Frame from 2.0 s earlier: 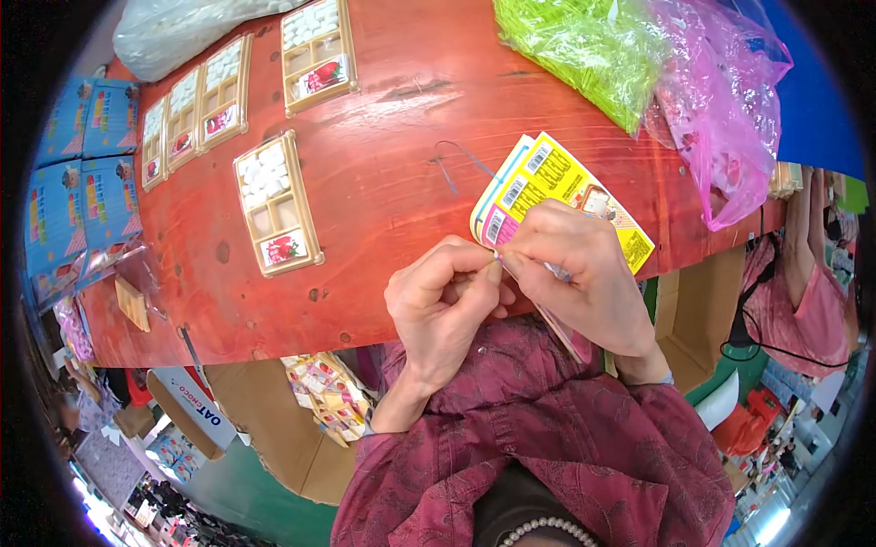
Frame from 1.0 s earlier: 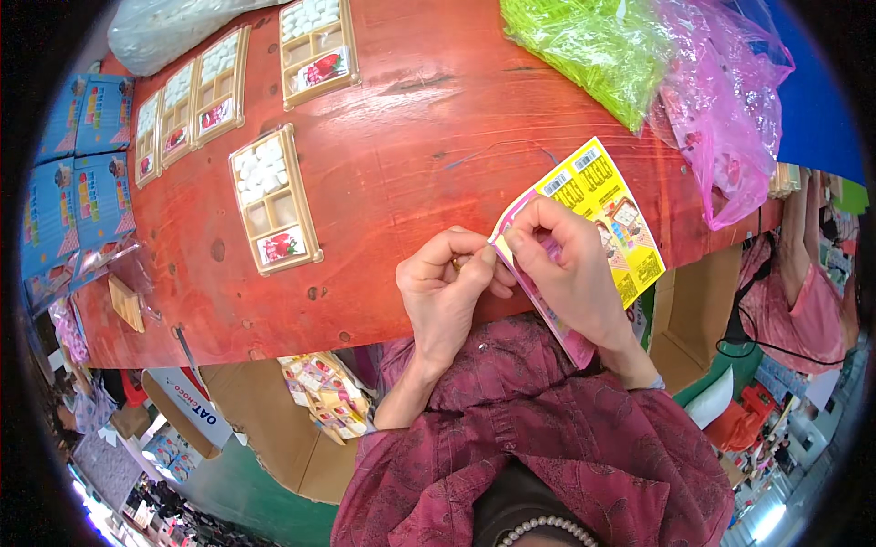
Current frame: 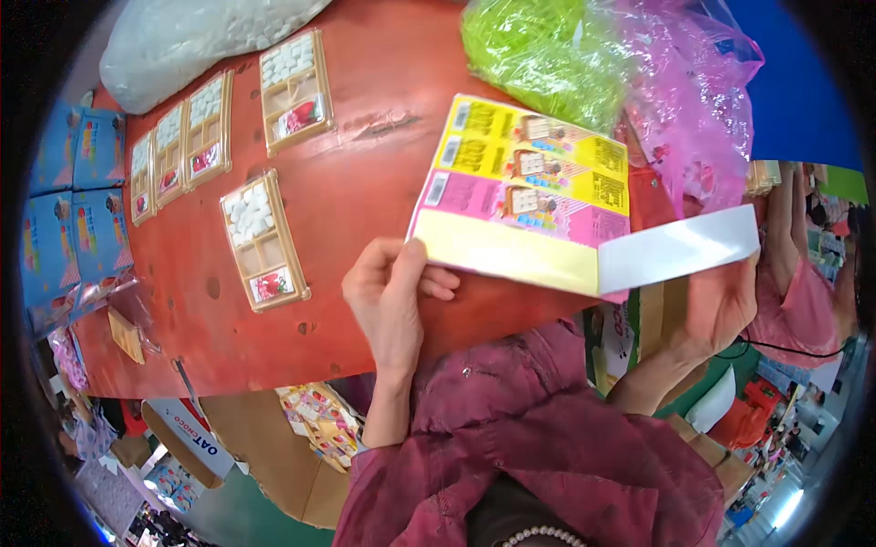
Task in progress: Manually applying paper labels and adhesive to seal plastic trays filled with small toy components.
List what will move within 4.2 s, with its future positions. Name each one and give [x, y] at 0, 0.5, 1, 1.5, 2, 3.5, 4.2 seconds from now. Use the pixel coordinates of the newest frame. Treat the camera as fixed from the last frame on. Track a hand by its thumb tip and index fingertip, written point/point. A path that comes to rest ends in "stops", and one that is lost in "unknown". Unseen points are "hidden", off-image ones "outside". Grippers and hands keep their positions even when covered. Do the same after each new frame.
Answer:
yellow and pink label sheets: [527, 196] [468, 204] [572, 34] [467, 182] stops
pink label strip: [677, 250] [716, 260] [704, 272] [673, 262] [603, 280] [317, 347] [303, 289]
beige tray of white pieces: [264, 241] [264, 241] [264, 241] [260, 249] [292, 270] [286, 278] [286, 278]
pink label strip: [527, 208] [460, 240] [569, 42] [460, 197] stops
left hand: [413, 244]/[426, 256] [246, 249]/[258, 276] [456, 15]/[448, 29] [280, 269]/[236, 247] [323, 303]/[263, 284] [279, 354]/[274, 346] [266, 297]/[262, 290]
right hand: [750, 279]/[751, 225] [767, 262]/[769, 244] [752, 270]/[751, 255] [740, 243]/[730, 236] [690, 248]/[629, 200] [382, 329]/[376, 309] [331, 271]/[358, 264]

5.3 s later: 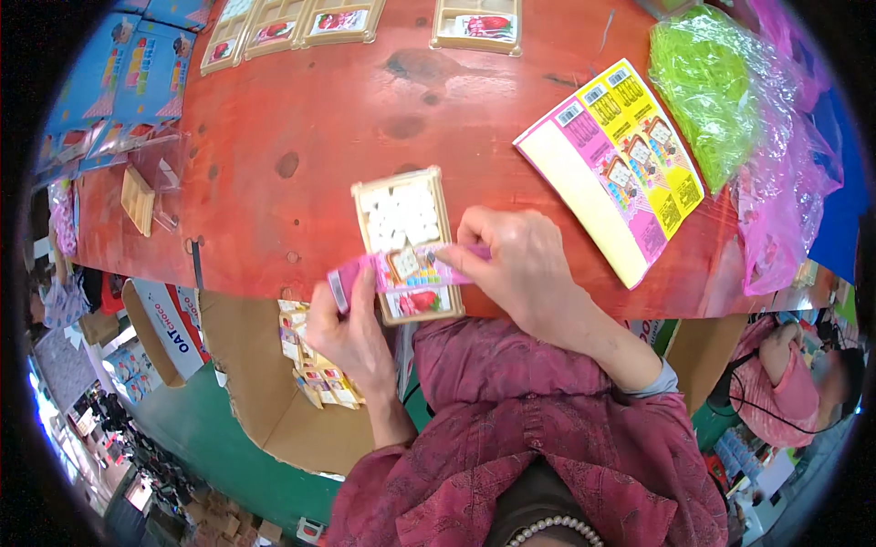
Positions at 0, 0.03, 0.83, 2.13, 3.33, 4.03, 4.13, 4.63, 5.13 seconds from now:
pink label strip: [409, 267] [407, 281] [403, 321] [476, 343] [491, 306] [486, 302] [486, 295] [493, 305] [494, 321]
beige tray of white pieces: [407, 246] [404, 259] [388, 300] [495, 372] [483, 335] [470, 307] [470, 300] stops
left hand: [364, 268]/[359, 270] [363, 280]/[359, 281] [368, 342]/[348, 308] [447, 394]/[462, 344] [359, 296]/[360, 240] [446, 311]/[442, 281] [450, 308]/[442, 279] [458, 311]/[449, 282] [451, 311]/[440, 280]
right hand: [445, 250]/[476, 248] [443, 258]/[475, 256] [428, 305]/[460, 268] [494, 364]/[500, 362] [498, 344]/[511, 331] [512, 316]/[513, 293] [503, 302]/[508, 276] [511, 296]/[526, 286] [514, 307]/[528, 302]

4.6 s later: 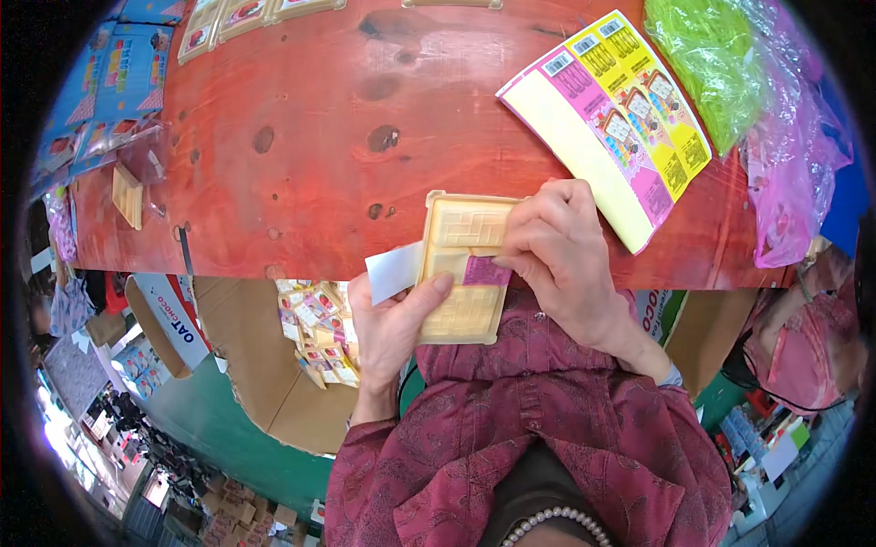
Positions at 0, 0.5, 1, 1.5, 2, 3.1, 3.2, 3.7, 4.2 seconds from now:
pink label strip: [485, 271] [486, 289] [486, 275] [496, 280] [494, 259] [519, 233] [525, 230] [528, 223] [514, 220]
beige tray of white pieces: [463, 267] [460, 265] [473, 263] [481, 274] [477, 257] [497, 234] [504, 231] [509, 225] [512, 218]
left hand: [447, 278]/[438, 248] [439, 278]/[428, 246] [456, 277]/[442, 243] [464, 280]/[454, 248] [452, 268]/[437, 233] [473, 253]/[449, 207] [476, 246]/[445, 191] [481, 261]/[452, 198] [497, 264]/[482, 186]
right hand: [504, 261]/[519, 250] [507, 273]/[522, 267] [505, 270]/[512, 260] [490, 268]/[517, 223] [521, 243]/[530, 176] [496, 243]/[509, 178] [501, 236]/[514, 173] unknown

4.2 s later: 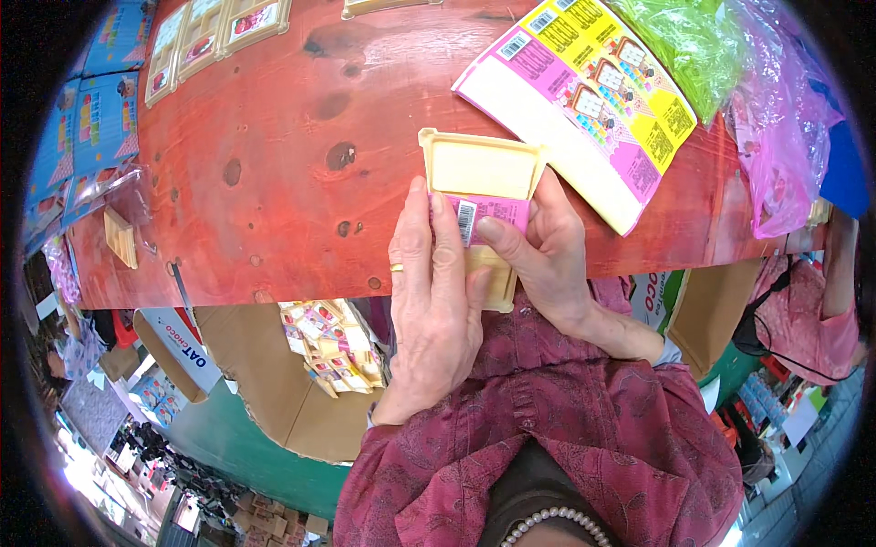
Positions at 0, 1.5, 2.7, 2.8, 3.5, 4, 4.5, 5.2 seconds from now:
pink label strip: [482, 220] [470, 234] [473, 243] [476, 241] [403, 273] [404, 330] [351, 359] hidden
beige tray of white pieces: [479, 219] [456, 234] [468, 243] [470, 243] [387, 240] [381, 311] [344, 360] hidden
left hand: [472, 267]/[440, 192] [439, 221]/[430, 219] [407, 230]/[398, 196] [376, 251]/[393, 215] [408, 293]/[386, 261] [386, 336]/[368, 303] [333, 361]/[332, 351] [327, 354]/[332, 346]
right hand: [481, 222]/[494, 154] [469, 232]/[471, 181] [471, 259]/[461, 173] [478, 254]/[463, 172] [494, 271]/[484, 199] [449, 332]/[427, 305] [454, 303]/[429, 285] [450, 293]/[429, 282]

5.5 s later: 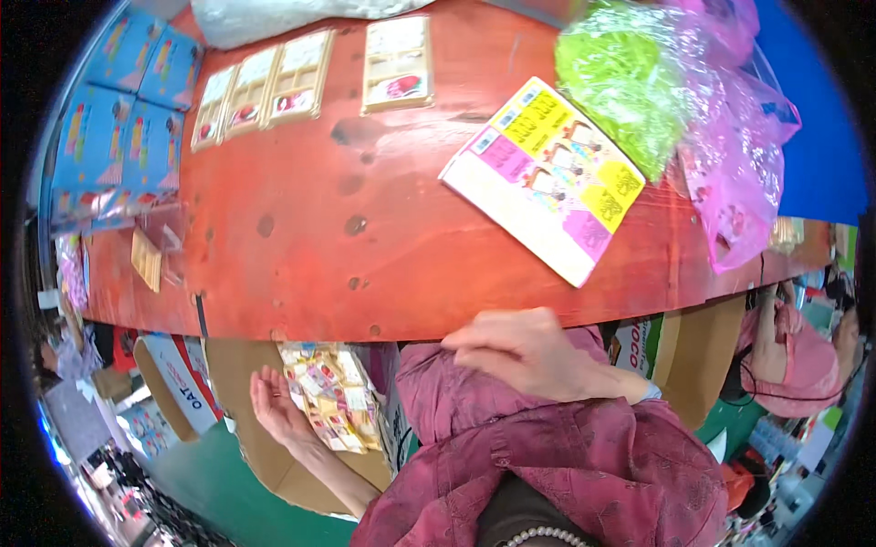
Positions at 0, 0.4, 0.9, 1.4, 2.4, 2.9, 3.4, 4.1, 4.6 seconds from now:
yellow and pink label sheets: [545, 178] [556, 169] [555, 208] [611, 242] [543, 199] [603, 218] [590, 244] [576, 260] [555, 188]
pink label strip: [545, 189] [538, 188] [539, 232] [549, 242] [529, 217] [545, 234] [541, 255] [534, 252] [678, 234]
left hand: [261, 383]/[261, 370] [342, 243]/[348, 229] [476, 219]/[476, 211] [534, 267]/[539, 250] [432, 203]/[434, 198] [518, 256]/[521, 244] [529, 262]/[525, 254] [525, 261]/[520, 255] [420, 245]/[420, 239]
right hand: [469, 355]/[455, 332] [540, 261]/[550, 215] [560, 300]/[564, 257] [548, 266]/[560, 228] [555, 282]/[563, 236] [545, 267]/[557, 224] [550, 267]/[548, 252] [551, 261]/[551, 254] [739, 232]/[732, 206]

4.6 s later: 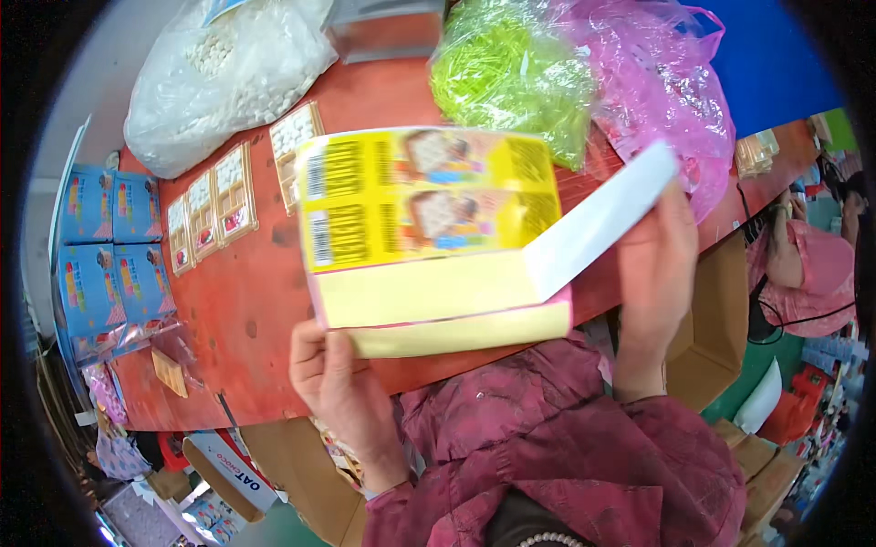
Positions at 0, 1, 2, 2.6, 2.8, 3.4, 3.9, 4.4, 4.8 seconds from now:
yellow and pink label sheets: [431, 243] [587, 36] [578, 65] stops
pink label strip: [602, 222] [667, 268] [655, 270] [643, 269] [633, 264] [429, 276] [434, 338] [420, 316] [424, 303]
beige tray of white pieces: [294, 153] [294, 153] [353, 202] [431, 279] stops
left hand: [339, 329]/[340, 324] [485, 7]/[477, 0] [372, 197]/[345, 159] [476, 289]/[433, 240] [480, 292]/[433, 238] [480, 361]/[429, 273] [394, 347]/[382, 319] [389, 316]/[375, 306] [387, 300]/[378, 296]
right hand: [672, 191]/[656, 165] [718, 239]/[715, 215] [699, 224]/[701, 226] [689, 207]/[689, 209] [677, 208]/[669, 195] [459, 360]/[443, 297] [483, 341]/[477, 295] [464, 321]/[466, 280] [458, 294]/[466, 256]

